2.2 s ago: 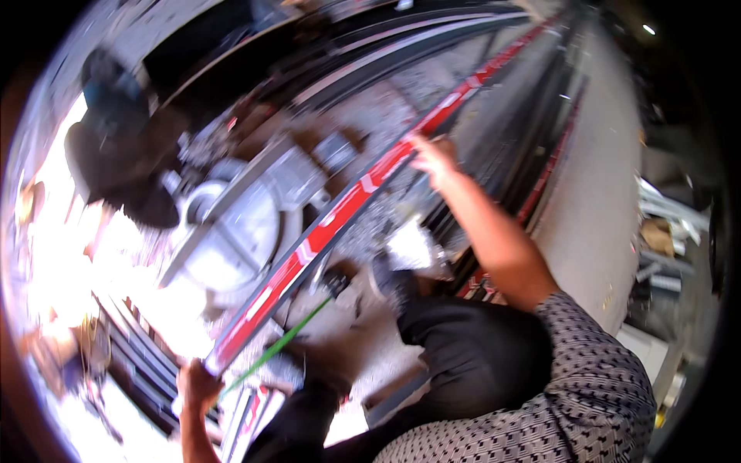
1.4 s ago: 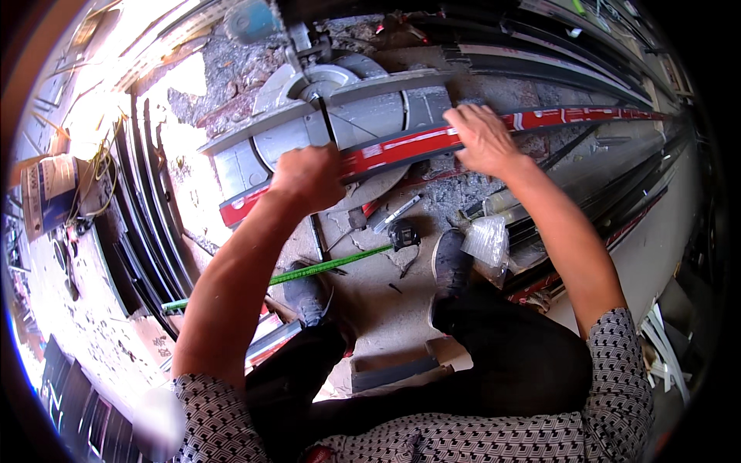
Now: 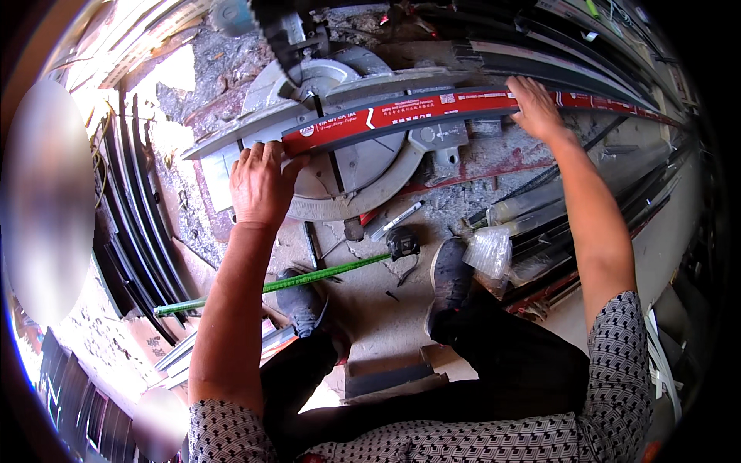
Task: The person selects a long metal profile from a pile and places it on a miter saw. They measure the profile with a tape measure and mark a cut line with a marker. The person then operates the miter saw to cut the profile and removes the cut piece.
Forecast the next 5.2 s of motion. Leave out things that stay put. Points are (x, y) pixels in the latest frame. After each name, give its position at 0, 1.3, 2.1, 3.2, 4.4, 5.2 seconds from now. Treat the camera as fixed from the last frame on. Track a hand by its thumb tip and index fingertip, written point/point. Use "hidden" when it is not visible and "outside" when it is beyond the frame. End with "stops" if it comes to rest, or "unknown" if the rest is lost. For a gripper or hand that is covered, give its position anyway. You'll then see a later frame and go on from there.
long metal profile with red printed film: (486, 101) (586, 102) (612, 76) stops
left hand: (301, 161)/(279, 153) (286, 158)/(264, 132) (317, 234)/(313, 228) outside unknown
right hand: (516, 112)/(511, 83) (499, 103)/(493, 88) (549, 294)/(533, 275) (533, 447)/(526, 431) outside (580, 424)/(579, 425)

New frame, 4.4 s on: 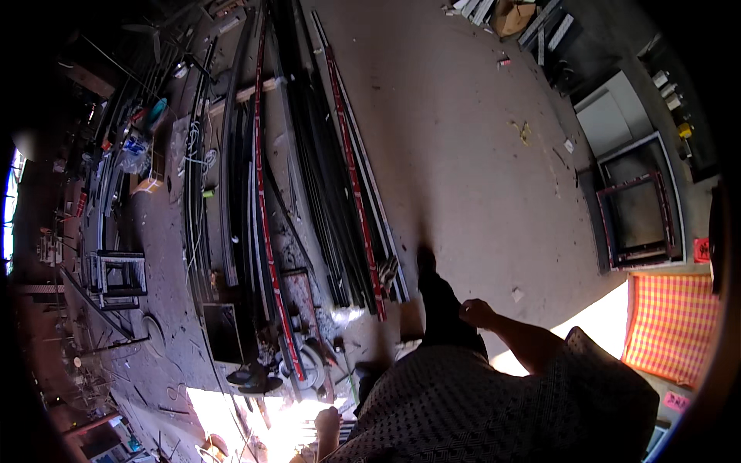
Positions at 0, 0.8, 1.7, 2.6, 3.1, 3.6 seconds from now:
left hand: (339, 407)/(337, 413) (365, 194)/(363, 200) (363, 25)/(361, 33) outside outside outside
right hand: (461, 312)/(462, 313) (512, 198)/(511, 200) (449, 25)/(449, 24) (408, 2)/(406, 2) outside outside

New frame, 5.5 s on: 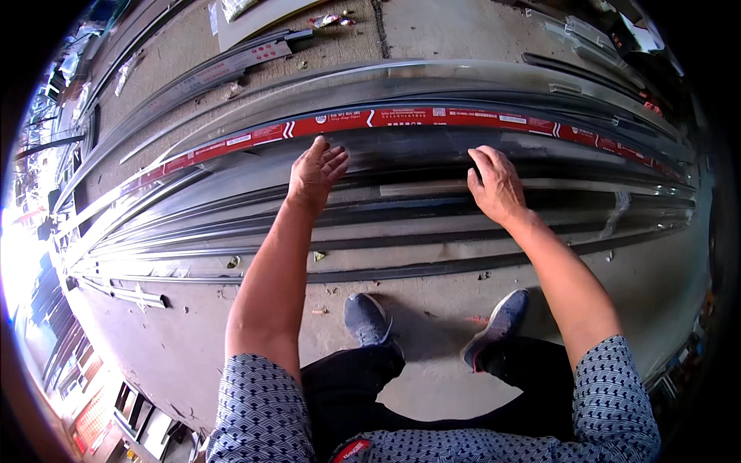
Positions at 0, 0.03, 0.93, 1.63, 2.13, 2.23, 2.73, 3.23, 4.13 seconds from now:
long metal profile with red printed film: (313, 125) (313, 125) (339, 114) (314, 113) (335, 96) (335, 87) (337, 74) (376, 66) (383, 62)
long dark metal profile in clear plastic wrap: (463, 150) (463, 150) (463, 150) (463, 150) (435, 110) (434, 103) (431, 95) (419, 105) (421, 126)
left hand: (319, 135)/(329, 143) (318, 132)/(329, 140) (317, 106)/(325, 114) (317, 98)/(326, 103) (297, 90)/(302, 95) (288, 82)/(293, 86) (276, 74)/(281, 74) (263, 78)/(272, 73) (253, 81)/(264, 73)
right hand: (474, 170)/(474, 151) (474, 169)/(474, 150) (469, 157)/(471, 143) (462, 153)/(462, 136) (445, 120)/(448, 107) (448, 105)/(453, 96) (444, 91)/(453, 86) (436, 92)/(451, 100) (437, 123)/(455, 138)

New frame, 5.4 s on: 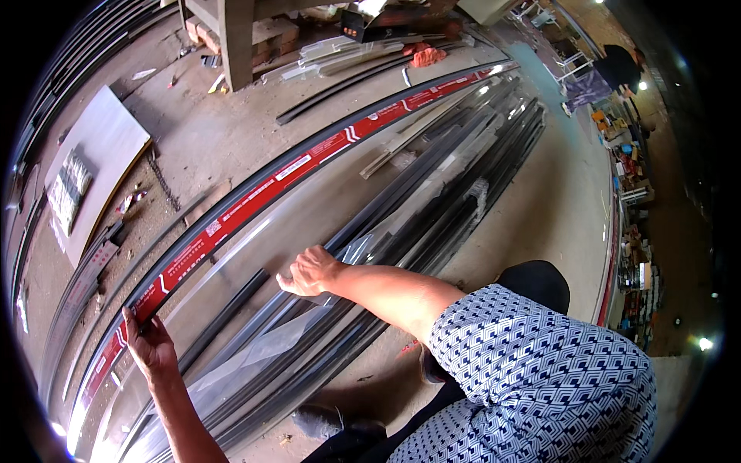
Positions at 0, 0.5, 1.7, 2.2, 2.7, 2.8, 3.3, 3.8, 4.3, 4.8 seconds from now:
long metal profile with red printed film: (185, 257) (147, 322) (159, 312) (161, 315) (177, 267) stops
long dark metal profile in clear plastic wrap: (278, 299) (287, 292) (285, 278) (290, 271) (273, 300) (278, 296) (273, 301) (270, 295) (266, 303) (270, 301)
left hand: (123, 312)/(128, 307) (146, 303)/(152, 304) (161, 293)/(170, 292) (171, 294)/(185, 292) (230, 331)/(224, 330) (234, 337)/(229, 337) (222, 340)/(218, 352) (216, 340)/(212, 351) (215, 343)/(210, 350) (211, 345)/(205, 345)
right hand: (283, 280)/(306, 278) (287, 273)/(304, 270) (294, 252)/(307, 248) (295, 245)/(312, 243) (291, 250)/(310, 245) (291, 254)/(304, 248) (291, 276)/(303, 267) (285, 270)/(292, 262) (289, 288)/(291, 284) (299, 299)/(301, 295)

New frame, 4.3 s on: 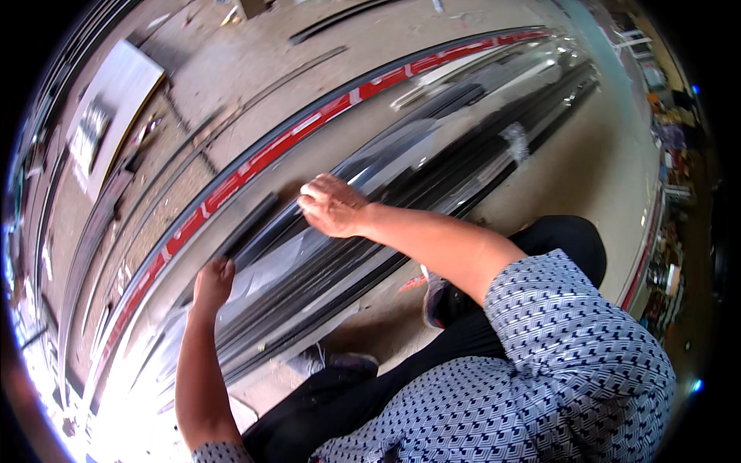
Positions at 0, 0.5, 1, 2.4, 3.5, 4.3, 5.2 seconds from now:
long dark metal profile in clear plastic wrap: (284, 222) (287, 220) (219, 276) (219, 276) (219, 276) (219, 276) hidden
left hand: (231, 263)/(227, 270) (228, 265)/(223, 266) (215, 242)/(212, 244) outside unknown
right hand: (308, 209)/(310, 204) (317, 220)/(319, 216) (288, 201)/(285, 200) outside/(534, 417) outside unknown

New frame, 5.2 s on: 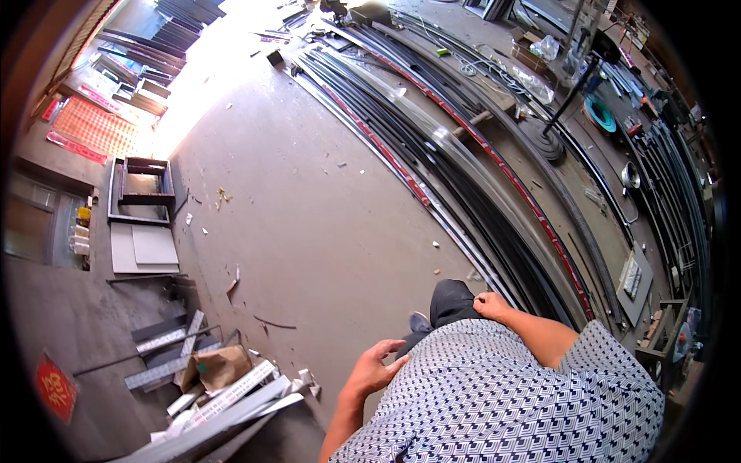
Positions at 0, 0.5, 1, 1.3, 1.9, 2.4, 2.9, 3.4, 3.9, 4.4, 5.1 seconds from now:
left hand: (409, 357)/(404, 343) (287, 242)/(291, 231) (234, 140)/(240, 141) (210, 101)/(210, 105) (200, 65)/(201, 68) (206, 58)/(205, 62) (216, 49)/(215, 53) (237, 22)/(236, 26) (263, 7)/(261, 10) (272, 4)/(270, 7) (277, 1)/(275, 2)
right hand: (476, 301)/(476, 302) (399, 209)/(405, 216) (330, 125)/(330, 130) (308, 123)/(312, 129) (226, 68)/(231, 75) (210, 41)/(213, 48) (249, 35)/(251, 40) (269, 36)/(268, 40) (270, 23)/(269, 26) (278, 14)/(278, 18) (289, 15)/(290, 19)

